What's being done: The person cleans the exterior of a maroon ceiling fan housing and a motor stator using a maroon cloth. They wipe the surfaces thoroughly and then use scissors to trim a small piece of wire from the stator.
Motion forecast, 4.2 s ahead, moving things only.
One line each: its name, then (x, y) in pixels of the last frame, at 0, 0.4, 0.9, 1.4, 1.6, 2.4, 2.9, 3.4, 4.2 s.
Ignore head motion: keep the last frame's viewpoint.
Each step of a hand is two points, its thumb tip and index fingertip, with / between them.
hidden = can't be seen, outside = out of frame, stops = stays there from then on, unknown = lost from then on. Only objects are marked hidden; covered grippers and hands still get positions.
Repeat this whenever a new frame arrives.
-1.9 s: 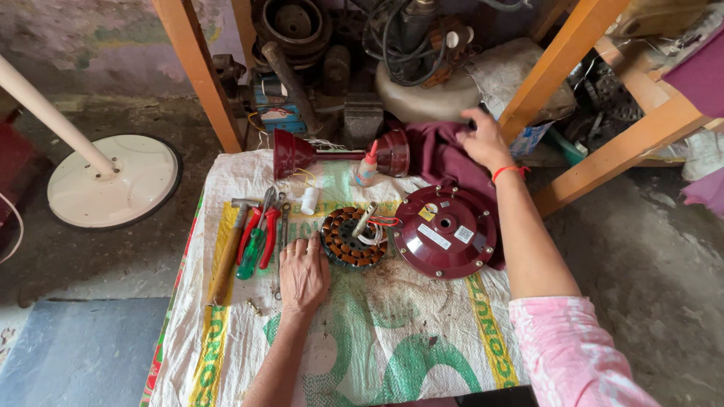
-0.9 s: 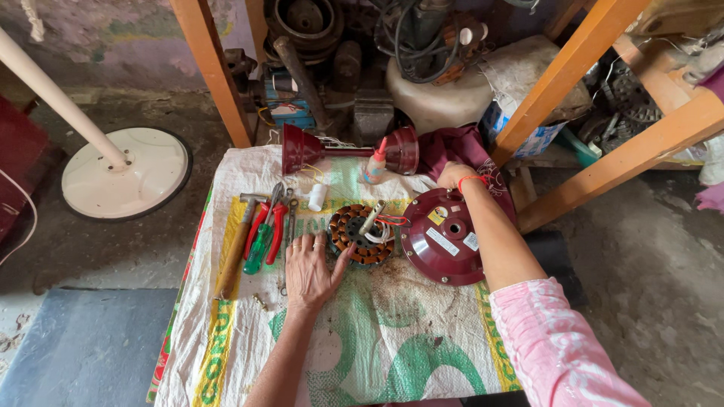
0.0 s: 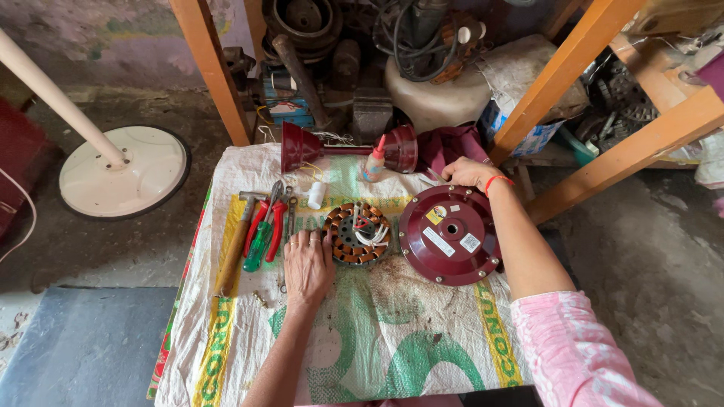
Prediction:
orange-handled scissors: (439, 176) (463, 173) (468, 162) (478, 194) (443, 236) (414, 237) (461, 254) (410, 238) (406, 255)
left hand: (328, 236)/(319, 231) (338, 238)/(317, 226) (337, 238)/(318, 228) (333, 239)/(314, 225) (342, 241)/(327, 218) (410, 263)/(414, 251) (409, 271)/(415, 248) (381, 228)/(370, 201) (364, 198)/(363, 199)
right hand: (450, 189)/(445, 186) (462, 167)/(468, 168) (469, 152)/(468, 150) (508, 137)/(505, 140) (463, 176)/(461, 179) (428, 270)/(426, 253) (403, 286)/(425, 256) (396, 289)/(404, 255) (435, 304)/(398, 266)

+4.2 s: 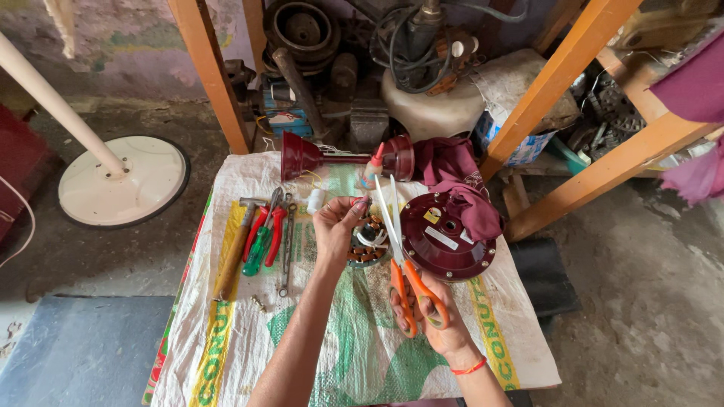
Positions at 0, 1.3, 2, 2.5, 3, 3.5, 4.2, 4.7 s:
orange-handled scissors: (402, 258) (409, 274) (405, 273) (388, 243) (386, 242) (388, 241) (391, 243) (401, 261)
left hand: (361, 204)/(360, 205) (361, 209)/(365, 199) (368, 210)/(371, 210) (368, 210)/(373, 214) (370, 213)/(374, 218) (369, 211)/(373, 219) (371, 212)/(375, 220) (354, 206)/(359, 207)
right hand: (430, 304)/(394, 269) (434, 313)/(410, 297) (426, 309)/(405, 291) (396, 286)/(393, 267) (395, 282)/(391, 257) (396, 285)/(398, 263) (383, 277)/(402, 269) (419, 302)/(401, 287)

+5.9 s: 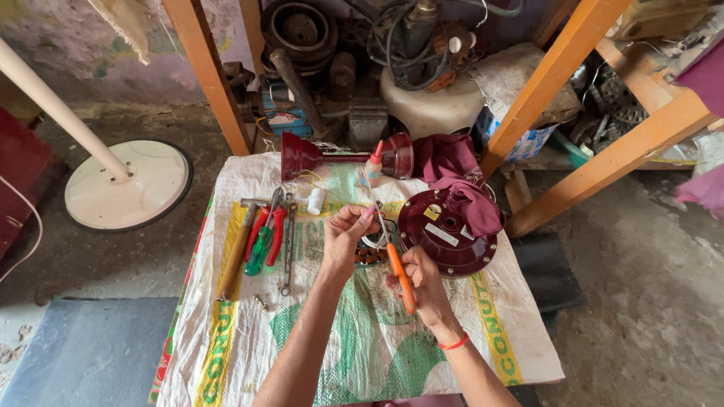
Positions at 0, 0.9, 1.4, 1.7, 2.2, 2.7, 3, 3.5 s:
orange-handled scissors: (390, 244) (384, 241) (386, 241) (398, 239) (424, 238) (439, 219) (436, 219) (443, 224)
left hand: (369, 213)/(371, 214) (368, 211)/(372, 215) (370, 212)/(374, 216) (364, 210)/(369, 212) (380, 236)/(368, 213) (356, 211)/(358, 211) (357, 214)/(357, 213) (363, 224)/(361, 218)
right hand: (387, 279)/(402, 267) (388, 279)/(395, 264) (389, 277)/(398, 267) (395, 276)/(405, 267) (422, 268)/(442, 254) (457, 241)/(458, 221) (462, 241)/(457, 218) (371, 214)/(373, 207)

